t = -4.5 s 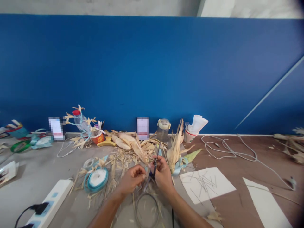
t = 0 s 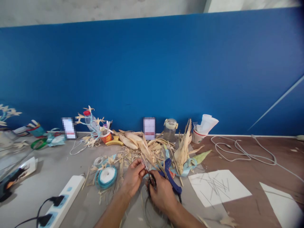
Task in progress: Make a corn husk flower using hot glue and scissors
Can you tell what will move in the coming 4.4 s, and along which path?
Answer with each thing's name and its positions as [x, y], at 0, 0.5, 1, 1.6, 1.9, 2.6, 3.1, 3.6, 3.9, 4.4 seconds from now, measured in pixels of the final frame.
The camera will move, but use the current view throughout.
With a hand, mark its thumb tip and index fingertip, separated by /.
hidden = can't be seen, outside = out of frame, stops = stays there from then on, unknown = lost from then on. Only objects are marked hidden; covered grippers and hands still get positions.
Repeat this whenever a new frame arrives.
black-handled scissors: [150, 175] [150, 177] [152, 177] [156, 170] [155, 173] [151, 176] stops
right hand: [152, 185]/[148, 174] [152, 185]/[147, 175] [151, 180]/[148, 173] [155, 173]/[154, 166] [151, 176]/[149, 168] [150, 182]/[146, 173] [151, 182]/[144, 172] [150, 179]/[146, 172] [149, 182]/[147, 174] [151, 181]/[147, 172]

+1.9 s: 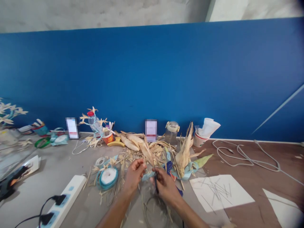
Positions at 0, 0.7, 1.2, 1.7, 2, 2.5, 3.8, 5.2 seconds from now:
left hand: [147, 164]/[145, 163] [149, 166]/[146, 167] [149, 165]/[146, 167] [148, 165]/[146, 167] [148, 166]/[146, 168] [149, 168]/[147, 169] [145, 169]/[146, 169] [145, 165]/[145, 165]
right hand: [152, 178]/[150, 170] [151, 184]/[147, 175] [152, 184]/[145, 174] [151, 181]/[147, 174] [150, 184]/[148, 176] [152, 183]/[148, 174] [153, 182]/[149, 176] [155, 184]/[154, 180]

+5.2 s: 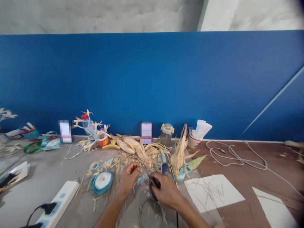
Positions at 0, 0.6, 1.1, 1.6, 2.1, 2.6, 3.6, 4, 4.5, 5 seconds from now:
black-handled scissors: [152, 179] [152, 180] [152, 181] [156, 179] [161, 168] [159, 169] [153, 180] [152, 181] [149, 184] [149, 185]
small corn husk petal: [141, 167] [141, 167] [140, 165] [138, 164] [147, 171] [150, 172] [142, 171] [141, 169] stops
left hand: [140, 168]/[140, 168] [140, 169]/[141, 169] [139, 167]/[138, 168] [138, 166]/[137, 164] [144, 172]/[143, 167] [149, 175]/[147, 171] [143, 167]/[140, 171] [140, 166]/[139, 170] stops
right hand: [150, 187]/[149, 182] [151, 188]/[149, 185] [152, 188]/[151, 187] [153, 185]/[153, 185] [154, 173]/[156, 165] [152, 172]/[156, 164] [147, 186]/[147, 176] [148, 187]/[146, 177] [148, 192]/[144, 183] [147, 193]/[144, 183]

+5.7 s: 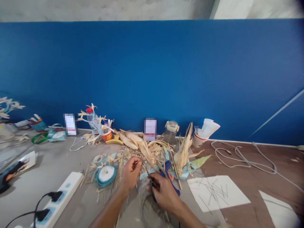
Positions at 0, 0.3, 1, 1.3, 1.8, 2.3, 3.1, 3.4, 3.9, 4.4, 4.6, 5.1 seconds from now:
black-handled scissors: [151, 179] [151, 179] [157, 172] [159, 164] [159, 159] [166, 154] stops
small corn husk petal: [142, 163] [142, 163] [141, 160] [140, 159] [138, 159] [149, 155] [150, 149] [152, 148] [152, 148] [144, 157] [146, 156] [146, 157]
left hand: [142, 162]/[141, 164] [142, 161]/[141, 164] [140, 158]/[141, 161] [139, 157]/[139, 158] [138, 158]/[136, 158] [140, 159]/[139, 161] [132, 162]/[132, 166] [132, 165]/[129, 169] [129, 165]/[131, 168] [143, 165]/[139, 167] [146, 166]/[141, 168] [139, 159]/[140, 163]
right hand: [149, 187]/[146, 179] [150, 186]/[146, 179] [154, 176]/[153, 167] [162, 168]/[160, 159] [163, 163]/[160, 156] [153, 160]/[146, 153] [153, 150]/[153, 150] [155, 149]/[154, 150] [155, 149]/[155, 150] [145, 157]/[146, 158] [147, 155]/[147, 157] [147, 155]/[148, 157]

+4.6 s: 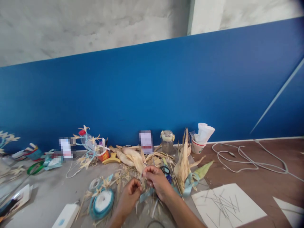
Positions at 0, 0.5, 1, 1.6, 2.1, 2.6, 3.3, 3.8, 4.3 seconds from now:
left hand: [145, 186]/[140, 189] [137, 179]/[139, 183] [139, 180]/[142, 183] [138, 182]/[138, 181] [138, 184]/[140, 181] [139, 183]/[140, 181] [139, 183]/[139, 181] [139, 180]/[139, 180] [138, 180]/[138, 178]

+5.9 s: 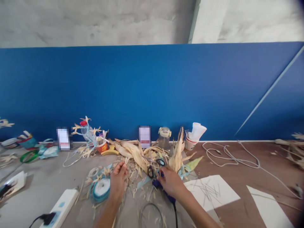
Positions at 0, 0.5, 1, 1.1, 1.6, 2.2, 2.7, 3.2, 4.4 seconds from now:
blue hot glue gun: [162, 184] [162, 182] [164, 178] [159, 178] [142, 178] [142, 178] [141, 181] stops
small corn husk petal: [126, 162] [130, 162] [130, 162] [131, 163] stops
narrow corn husk piece: [126, 164] [130, 164] [130, 165] [131, 165] stops
left hand: [127, 164]/[125, 162] [130, 165]/[128, 162] [131, 164]/[131, 164] [131, 165]/[131, 164] stops
right hand: [161, 176]/[160, 173] [166, 191]/[165, 180] [167, 181]/[162, 176] [158, 185]/[155, 178] [142, 187]/[142, 185] [141, 187]/[142, 189] [141, 190]/[143, 193] stops

